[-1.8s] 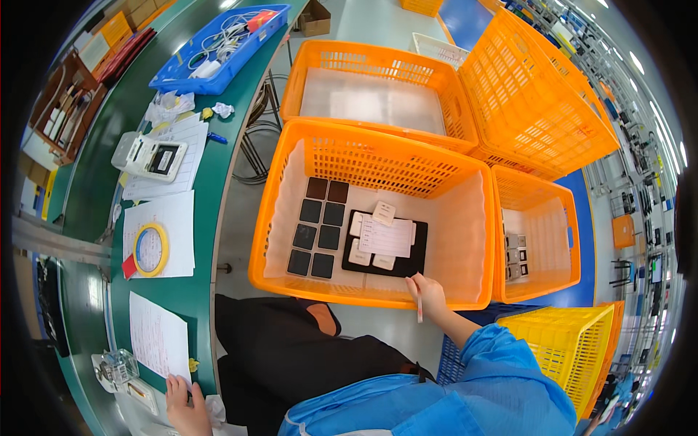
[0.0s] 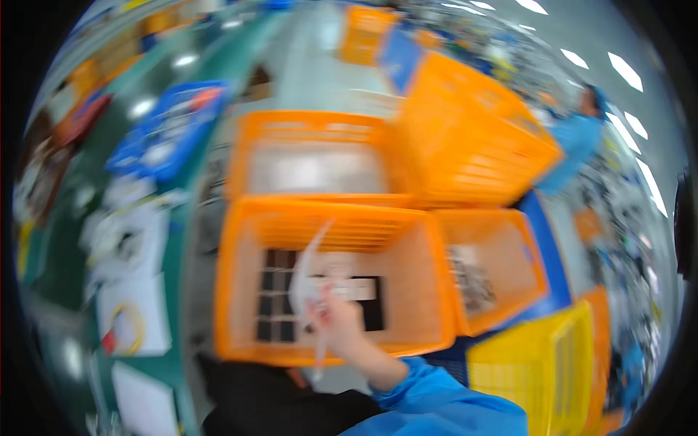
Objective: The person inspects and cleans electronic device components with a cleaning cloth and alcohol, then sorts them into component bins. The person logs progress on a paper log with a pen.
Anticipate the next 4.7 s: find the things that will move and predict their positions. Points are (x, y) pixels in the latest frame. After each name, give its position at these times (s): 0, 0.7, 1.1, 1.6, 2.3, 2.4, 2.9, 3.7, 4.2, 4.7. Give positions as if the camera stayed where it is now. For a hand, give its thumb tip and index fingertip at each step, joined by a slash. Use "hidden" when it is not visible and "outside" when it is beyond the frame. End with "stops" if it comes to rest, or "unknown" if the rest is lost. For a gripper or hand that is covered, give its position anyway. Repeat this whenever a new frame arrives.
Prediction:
red pen: (321, 343) (113, 317) (336, 344) hidden hidden hidden hidden hidden (433, 350) (452, 352)
printed form sheet: (308, 278) (142, 296) (136, 299) stops
small white square device: (338, 273) (338, 273) (338, 273) (338, 273) (337, 270) (338, 268) (371, 312) (377, 326) (383, 340) (383, 340)
right hand: (308, 304)/(310, 291) (118, 334)/(118, 324) (322, 335)/(332, 328) (339, 311)/(360, 301) (326, 284)/(352, 279) (330, 282)/(354, 278) (370, 336)/(389, 324) (339, 293)/(347, 296) (435, 335)/(445, 322) (435, 327)/(447, 327)

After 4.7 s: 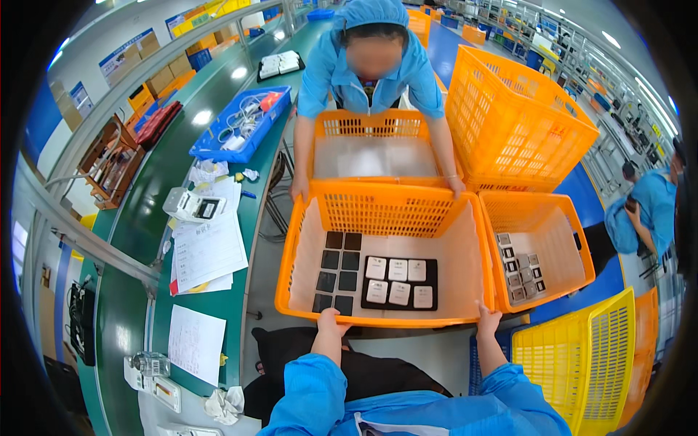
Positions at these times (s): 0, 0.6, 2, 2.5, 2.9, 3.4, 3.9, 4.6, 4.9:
red pen: (495, 327) (516, 330) hidden hidden (587, 236) (576, 245) (468, 272) (210, 289) (205, 284)
deep orange crate: (384, 256) (387, 261) (395, 201) (394, 178) (397, 155) (402, 158) (398, 156) (388, 123) (388, 123)
left hand: (337, 310)/(337, 309) (331, 324)/(332, 320) (339, 285)/(345, 283) (325, 262)/(333, 255) (338, 330)/(328, 300) (225, 389)/(219, 370) (242, 364)/(212, 354) stops
right hand: (481, 305)/(493, 306) (498, 323)/(493, 319) (576, 266)/(559, 265) (591, 256)/(574, 257) (581, 216)/(563, 239) (572, 225)/(552, 239) (545, 201)/(530, 203) (193, 299)/(190, 298) (192, 309)/(198, 305)

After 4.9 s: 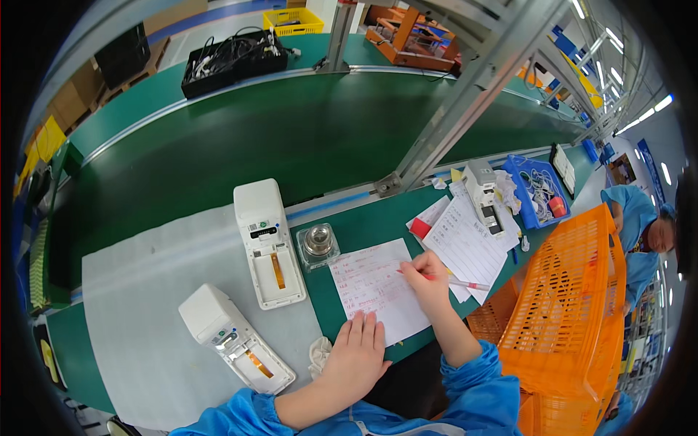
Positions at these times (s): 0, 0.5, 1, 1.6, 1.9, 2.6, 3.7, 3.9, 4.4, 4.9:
red pen: (447, 279) (441, 287) (430, 292) (429, 301) (458, 286) (445, 299) (417, 388) (393, 369) (348, 400) (349, 367)
crumpled white cleaning cloth: (320, 355) (320, 355) (320, 355) (320, 355) (320, 355) (320, 355) (320, 355) (320, 355) (324, 357) (323, 328)
left hand: (386, 362)/(378, 326) (384, 364)/(377, 329) (384, 363)/(377, 328) (383, 363)/(376, 328) (382, 364)/(375, 329) (379, 364)/(373, 330) (377, 352)/(372, 322) (333, 416)/(327, 389) (217, 397)/(184, 363) (220, 329)/(195, 274)
right hand: (400, 265)/(411, 272) (401, 269)/(414, 281) (391, 278)/(403, 288) (384, 279)/(396, 288) (422, 264)/(429, 276) (405, 269)/(416, 279) (397, 377)/(415, 359) (374, 359)/(388, 334) (338, 386)/(345, 370) (334, 352)/(337, 342)

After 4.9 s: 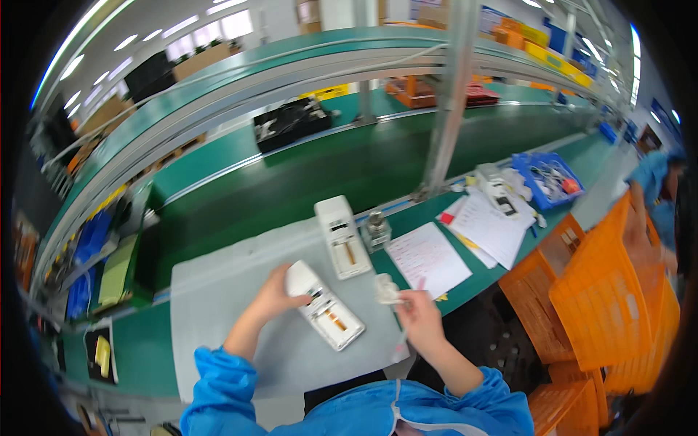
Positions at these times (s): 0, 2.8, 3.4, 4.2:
red pen: (409, 322) (453, 343) (449, 357) (455, 245)
white handheld terminal housing: (324, 305) (295, 255) stops
left hand: (307, 301)/(288, 264) (255, 298)/(230, 282) (243, 303)/(222, 287) (282, 334)/(253, 314)
right hand: (397, 310)/(399, 299) (449, 338)/(462, 331) (448, 349)/(462, 336) (456, 237)/(451, 222)

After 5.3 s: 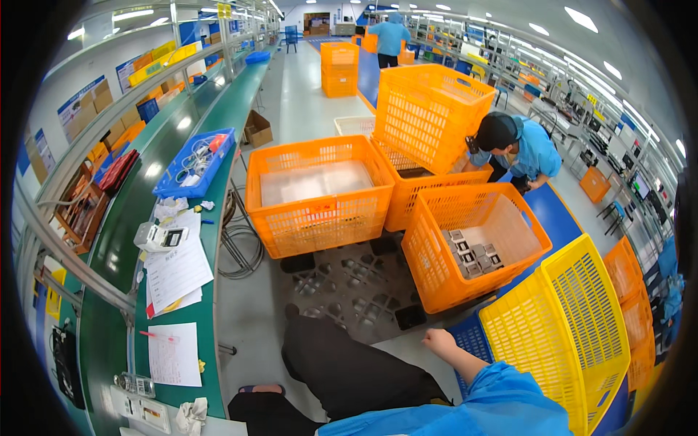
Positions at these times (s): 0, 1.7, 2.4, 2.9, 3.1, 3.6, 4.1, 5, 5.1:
shallow orange crate: (318, 193) (320, 218) (335, 252) (336, 268) (338, 273) (338, 272) (329, 269) stops
right hand: (423, 341)/(427, 341) (330, 238)/(339, 231) (358, 282)/(360, 280) (363, 313)/(365, 307) (359, 316)/(363, 309) (357, 320)/(359, 313) (232, 322)/(229, 313) (255, 268)/(264, 270) (299, 279)/(308, 275)

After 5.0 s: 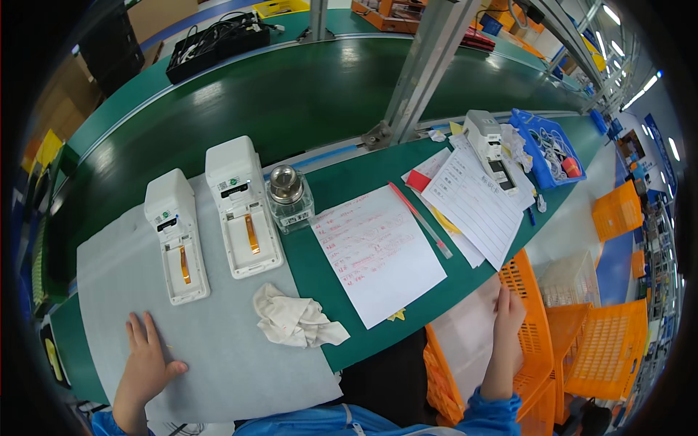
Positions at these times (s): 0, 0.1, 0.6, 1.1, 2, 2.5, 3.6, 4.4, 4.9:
red pen: (420, 219) (420, 219) (420, 219) (420, 219) (420, 219) (420, 219) (420, 219) (423, 217) (462, 211)
white foam sheet: (471, 340) (471, 340) (477, 331) (474, 327) (536, 312) (581, 349) (537, 377) (541, 390) (541, 390)
left hand: (189, 373)/(140, 318) (188, 372)/(140, 318) (182, 369)/(137, 316) (180, 368)/(134, 313) (167, 323)/(139, 274) (167, 317)/(140, 267) (187, 352)/(147, 307) (427, 308)/(412, 253) (409, 333)/(400, 272)
right hand: (498, 292)/(495, 299) (479, 321)/(482, 325) (437, 362)/(451, 343) (436, 358)/(446, 343) (553, 351)/(557, 343) (573, 398)/(583, 385) (507, 392)/(520, 390) (411, 226)/(417, 209) (458, 223)/(456, 211)

